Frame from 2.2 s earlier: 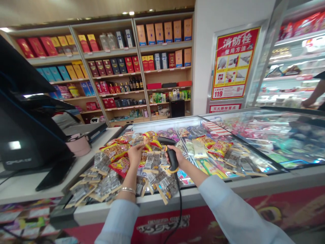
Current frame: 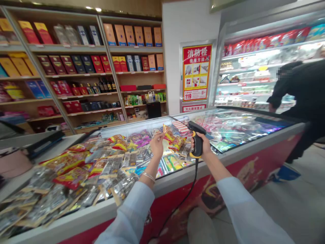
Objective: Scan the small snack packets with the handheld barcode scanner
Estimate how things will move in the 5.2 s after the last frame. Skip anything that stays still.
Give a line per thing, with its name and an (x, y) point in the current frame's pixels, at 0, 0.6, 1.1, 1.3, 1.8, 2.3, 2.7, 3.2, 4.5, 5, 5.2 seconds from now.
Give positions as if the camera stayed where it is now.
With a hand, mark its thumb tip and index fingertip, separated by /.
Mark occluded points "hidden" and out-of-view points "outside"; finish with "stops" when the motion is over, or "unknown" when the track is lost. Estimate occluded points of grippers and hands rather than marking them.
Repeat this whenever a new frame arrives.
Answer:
black handheld barcode scanner: (198, 139) (203, 142) (202, 141) (203, 136) (161, 139) (135, 148) (135, 149) (134, 151) (130, 153) stops
left hand: (163, 136)/(165, 134) (173, 139)/(170, 134) (170, 137)/(169, 134) (159, 126)/(159, 123) (110, 140)/(110, 134) (106, 151)/(102, 155) (113, 156)/(105, 156) (113, 153)/(111, 155) (90, 142)/(85, 141) (90, 142)/(81, 140) (90, 142)/(81, 140)
right hand: (196, 133)/(194, 136) (203, 135)/(200, 138) (202, 135)/(200, 138) (202, 130)/(200, 133) (159, 132)/(157, 135) (131, 142)/(132, 146) (132, 144)/(131, 147) (130, 145)/(130, 149) (124, 149)/(126, 153) stops

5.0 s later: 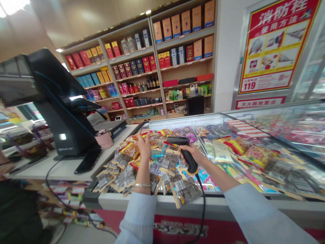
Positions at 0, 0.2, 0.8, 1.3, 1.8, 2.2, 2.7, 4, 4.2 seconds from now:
black handheld barcode scanner: (186, 152) (186, 152) (191, 147) (309, 172) (324, 171) (308, 169) (320, 172) (203, 172) (203, 173)
yellow and red snack packet: (144, 136) (144, 137) (150, 134) (196, 172) (236, 177) (233, 175) (243, 179) (251, 180) (251, 180)
left hand: (148, 133)/(141, 130) (148, 133)/(141, 130) (152, 128)/(145, 124) (202, 157)/(191, 148) (239, 158)/(224, 148) (246, 165)/(221, 147) (256, 171)/(235, 149) (172, 163)/(164, 151) (166, 160)/(160, 149)
right hand: (180, 146)/(181, 152) (180, 146)/(182, 153) (186, 140)/(186, 145) (293, 153)/(287, 161) (324, 159)/(308, 161) (310, 161)/(296, 163) (320, 164)/(302, 165) (200, 162)/(197, 166) (199, 164)/(195, 167)

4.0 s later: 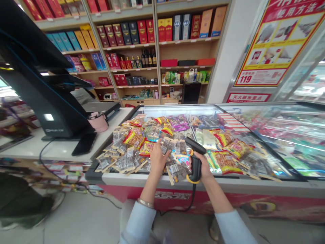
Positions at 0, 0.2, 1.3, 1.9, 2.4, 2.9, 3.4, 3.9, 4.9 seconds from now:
black handheld barcode scanner: (196, 159) (195, 161) (192, 167) (196, 165) (216, 167) (276, 173) (276, 167) (275, 167) (194, 152)
clear packet of dark snacks: (166, 145) (162, 146) (157, 145) (159, 145) (165, 142) (219, 155) (227, 152) stops
left hand: (168, 149)/(162, 139) (164, 148)/(159, 138) (159, 148)/(157, 143) (159, 148)/(157, 142) (170, 148)/(161, 137) (221, 157)/(214, 144) (231, 156)/(226, 145) (230, 156)/(225, 146) (160, 142)/(160, 137)
right hand: (194, 152)/(190, 154) (193, 153)/(189, 155) (188, 160)/(186, 163) (192, 157)/(188, 159) (215, 159)/(208, 159) (277, 164)/(267, 165) (278, 159)/(269, 160) (276, 158)/(268, 160) (193, 145)/(191, 148)

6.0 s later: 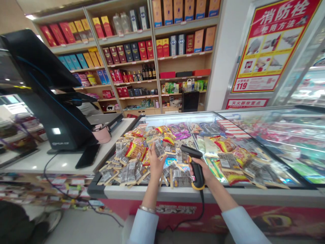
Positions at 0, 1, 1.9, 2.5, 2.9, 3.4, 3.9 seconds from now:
black handheld barcode scanner: (196, 167) (195, 167) (195, 168) (212, 163) (276, 167) (289, 173) (285, 173)
clear snack packet with tan edges: (158, 148) (156, 140) (153, 139) (164, 138) (205, 145) (209, 141) (210, 142)
left hand: (164, 154)/(154, 142) (161, 146)/(152, 135) (160, 146)/(148, 135) (171, 146)/(161, 132) (211, 150)/(196, 137) (212, 154)/(211, 141) (214, 153)/(213, 145)
right hand: (192, 158)/(190, 162) (190, 159)/(189, 162) (190, 159)/(188, 162) (209, 153)/(207, 156) (278, 158)/(269, 161) (293, 165)/(282, 166) (286, 163)/(278, 164)

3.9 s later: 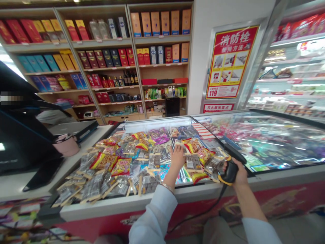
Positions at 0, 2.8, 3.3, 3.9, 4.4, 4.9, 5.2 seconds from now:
black handheld barcode scanner: (232, 166) (162, 168) (162, 168) (171, 162) (231, 153) (242, 160) (240, 159)
small yellow snack packet: hidden hidden hidden (134, 144) (184, 132) (192, 136) (192, 136)
right hand: (231, 158)/(228, 160) (158, 161)/(157, 164) (158, 161)/(157, 164) (169, 153)/(167, 157) (230, 146)/(226, 148) (243, 153)/(237, 155) (239, 153)/(234, 154)

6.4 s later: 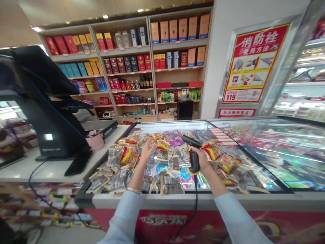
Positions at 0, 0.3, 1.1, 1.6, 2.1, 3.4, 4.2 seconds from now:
black handheld barcode scanner: (193, 154) (184, 157) (184, 157) (184, 157) (185, 157) (184, 159) (262, 163)
small clear snack packet: hidden (152, 146) (153, 148) (153, 149) hidden (157, 148) (195, 147)
left hand: (156, 144)/(153, 137) (156, 147)/(152, 143) (164, 157)/(156, 147) (163, 157)/(158, 155) unknown
right hand: (191, 147)/(190, 150) (181, 150)/(180, 154) (182, 150)/(181, 154) (182, 150)/(181, 154) (182, 150)/(181, 154) (181, 152)/(180, 156) (261, 155)/(254, 156)

